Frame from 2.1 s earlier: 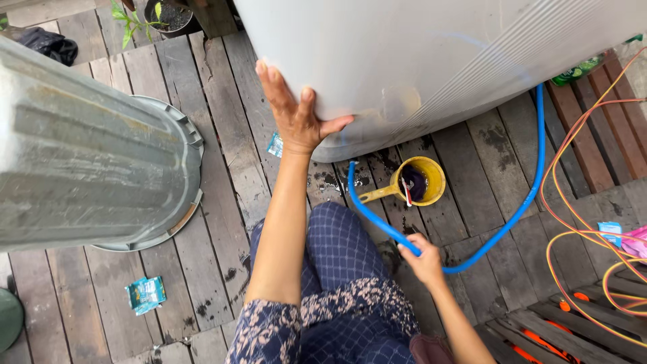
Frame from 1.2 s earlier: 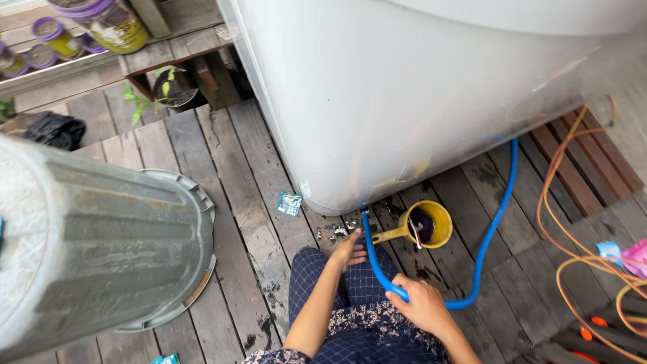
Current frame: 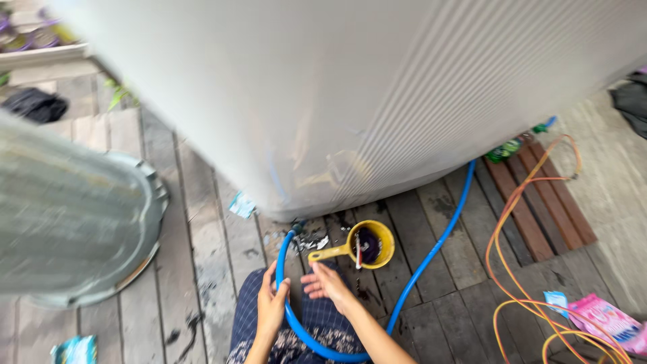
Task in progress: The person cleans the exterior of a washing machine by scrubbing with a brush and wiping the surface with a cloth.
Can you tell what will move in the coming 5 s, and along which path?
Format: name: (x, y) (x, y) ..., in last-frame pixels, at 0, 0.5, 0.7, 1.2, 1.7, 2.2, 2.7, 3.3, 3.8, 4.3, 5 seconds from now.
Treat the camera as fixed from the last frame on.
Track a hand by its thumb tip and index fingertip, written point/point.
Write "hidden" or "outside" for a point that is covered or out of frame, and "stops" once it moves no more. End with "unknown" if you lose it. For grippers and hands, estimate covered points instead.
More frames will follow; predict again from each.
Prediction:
blue garden hose: (394, 318) (348, 294) (323, 285) (328, 279) stops
dark purple cloth: (368, 246) (368, 246) (368, 246) (368, 246) (360, 234) (385, 247) (387, 238) (389, 235) (388, 228) (380, 230) (385, 249)
left hand: (287, 280)/(276, 261) (172, 297)/(157, 282) (173, 272)/(155, 268) (235, 247)/(213, 231) (342, 262)/(343, 244) (379, 259)/(381, 228) (384, 237)/(381, 224) (400, 231)/(391, 229) (395, 219)/(390, 226) (387, 228)/(379, 224) (307, 265)/(308, 256)
right hand: (315, 265)/(309, 263) (282, 292)/(277, 281) (335, 290)/(331, 280) (360, 252)/(358, 246) (356, 246)/(364, 229) (383, 248)/(389, 241) (402, 240)/(401, 223) (371, 248)/(375, 241) (376, 236)/(385, 226) (368, 241)/(383, 225) (368, 255)/(393, 243)

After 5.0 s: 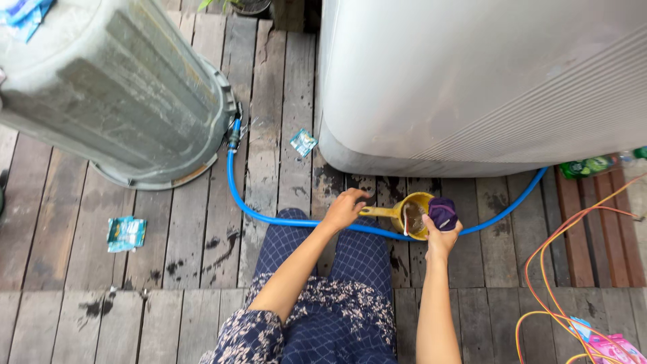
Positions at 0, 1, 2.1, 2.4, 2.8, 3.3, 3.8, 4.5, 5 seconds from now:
dark purple cloth: (442, 213) (457, 121) (496, 21) (361, 127) outside (370, 155) outside outside (464, 118)
left hand: (365, 203)/(368, 196) (421, 102)/(418, 55) (355, 122)/(333, 84) (347, 157)/(337, 118) (350, 162)/(341, 125) (330, 157)/(324, 123) (431, 88)/(423, 45) (434, 90)/(426, 57) (427, 95)/(420, 61)
right hand: (424, 213)/(451, 211) (452, 120)/(477, 112) (452, 32)/(534, 3) (359, 121)/(364, 111) outside (368, 153)/(361, 144) outside outside (453, 117)/(476, 98)

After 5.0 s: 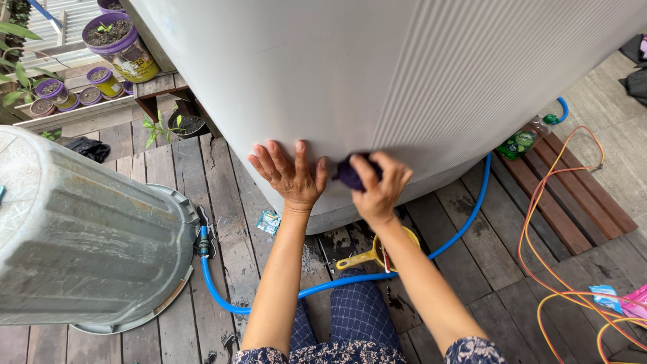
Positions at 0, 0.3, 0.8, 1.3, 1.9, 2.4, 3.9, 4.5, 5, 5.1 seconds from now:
dark purple cloth: (355, 172) (427, 47) (355, 144) (300, 198) (286, 254) (224, 205) (281, 176) (222, 121) (264, 210) (261, 208)
left hand: (324, 161)/(300, 141) (326, 164)/(305, 146) (304, 214)/(299, 186) (289, 232)/(283, 202) (269, 244)/(264, 241) (262, 224)/(215, 201) (313, 180)/(276, 164) (263, 138)/(204, 114) (279, 208)/(260, 197) (276, 206)/(256, 193)
right hand: (352, 171)/(356, 155) (395, 63)/(455, 21) (349, 143)/(365, 122) (301, 190)/(297, 184) (298, 242)/(302, 232) (214, 199)/(216, 191) (311, 212)/(340, 199) (307, 217)/(337, 196) (324, 208)/(343, 202) (322, 208)/(343, 201)

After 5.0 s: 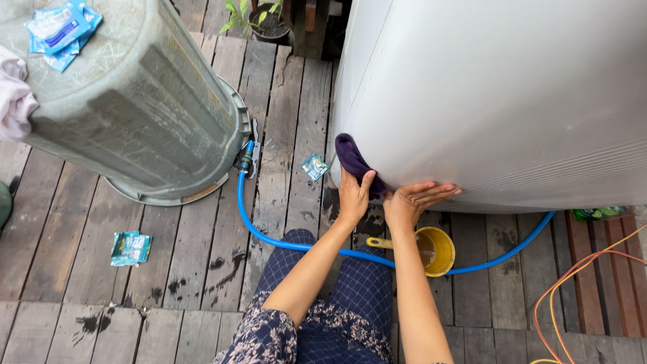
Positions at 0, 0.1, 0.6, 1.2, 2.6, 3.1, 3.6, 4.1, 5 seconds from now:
dark purple cloth: (356, 163) (357, 160) (373, 68) (400, 85) (375, 178) (405, 188) (377, 172) (386, 151) (395, 178)
left hand: (375, 167)/(354, 147) (376, 165)/(354, 143) (374, 90)/(367, 64) (417, 110)/(393, 64) (377, 193)/(379, 169) (363, 198)/(372, 182) (344, 215)/(344, 201) (367, 170)/(360, 140) (379, 181)/(379, 173)
right hand: (399, 182)/(436, 188) (398, 181)/(437, 187) (383, 183)/(435, 184) (383, 181)/(435, 181) (396, 215)/(403, 194) (412, 203)/(417, 185) (380, 179)/(395, 177) (391, 159)/(390, 164) (401, 188)/(397, 184)

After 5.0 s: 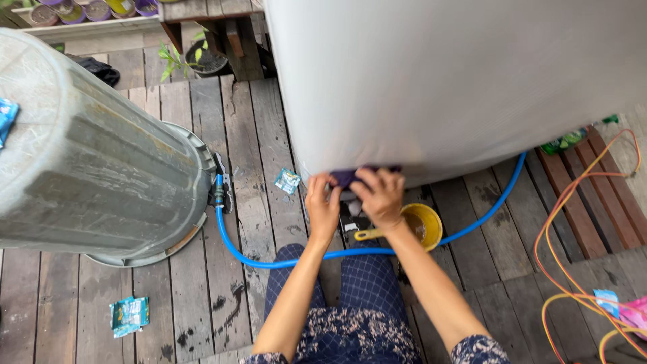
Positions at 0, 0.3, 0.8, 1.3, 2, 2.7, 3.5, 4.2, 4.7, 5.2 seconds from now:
dark purple cloth: (351, 178) (406, 124) (342, 193) (528, 69) (417, 184) (406, 172) (433, 173) (506, 126) outside (407, 147)
left hand: (337, 185)/(334, 177) (374, 143)/(378, 136) (332, 198)/(331, 195) (466, 103)/(488, 90) (407, 187)/(413, 181) (400, 150)/(422, 136) (393, 153)/(402, 140) (394, 154)/(404, 138) (380, 147)/(384, 126) (373, 137)/(361, 115)
right hand: (359, 185)/(355, 183) (409, 138)/(411, 142) (354, 203)/(350, 198) (521, 92)/(518, 97) (416, 188)/(421, 181) (406, 177)/(420, 170) (429, 171)/(456, 166) (491, 126)/(516, 121) (538, 8)/outside (407, 135)/(446, 146)

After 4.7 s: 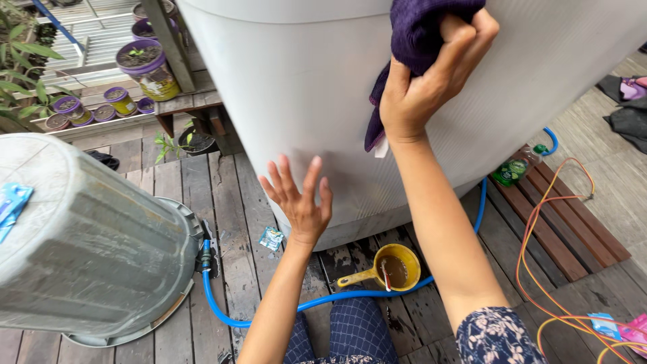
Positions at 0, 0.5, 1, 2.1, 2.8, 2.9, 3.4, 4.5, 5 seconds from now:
dark purple cloth: (420, 40) (339, 175) (402, 112) outside (401, 76) (372, 115) (468, 54) (336, 199) (350, 183)
left hand: (324, 180)/(319, 160) (320, 173)/(301, 154) (322, 179)/(304, 161) (354, 90)/(354, 47) (344, 118)/(352, 88) (333, 125)/(333, 98) (326, 149)/(317, 128) (309, 206)/(297, 184) (332, 193)/(289, 166)
right hand: (402, 59)/(455, 33) (342, 166)/(364, 168) (407, 115)/(418, 90) outside (382, 90)/(418, 67) (356, 120)/(378, 104) (427, 71)/(459, 48) (310, 208)/(309, 192) (349, 190)/(348, 168)

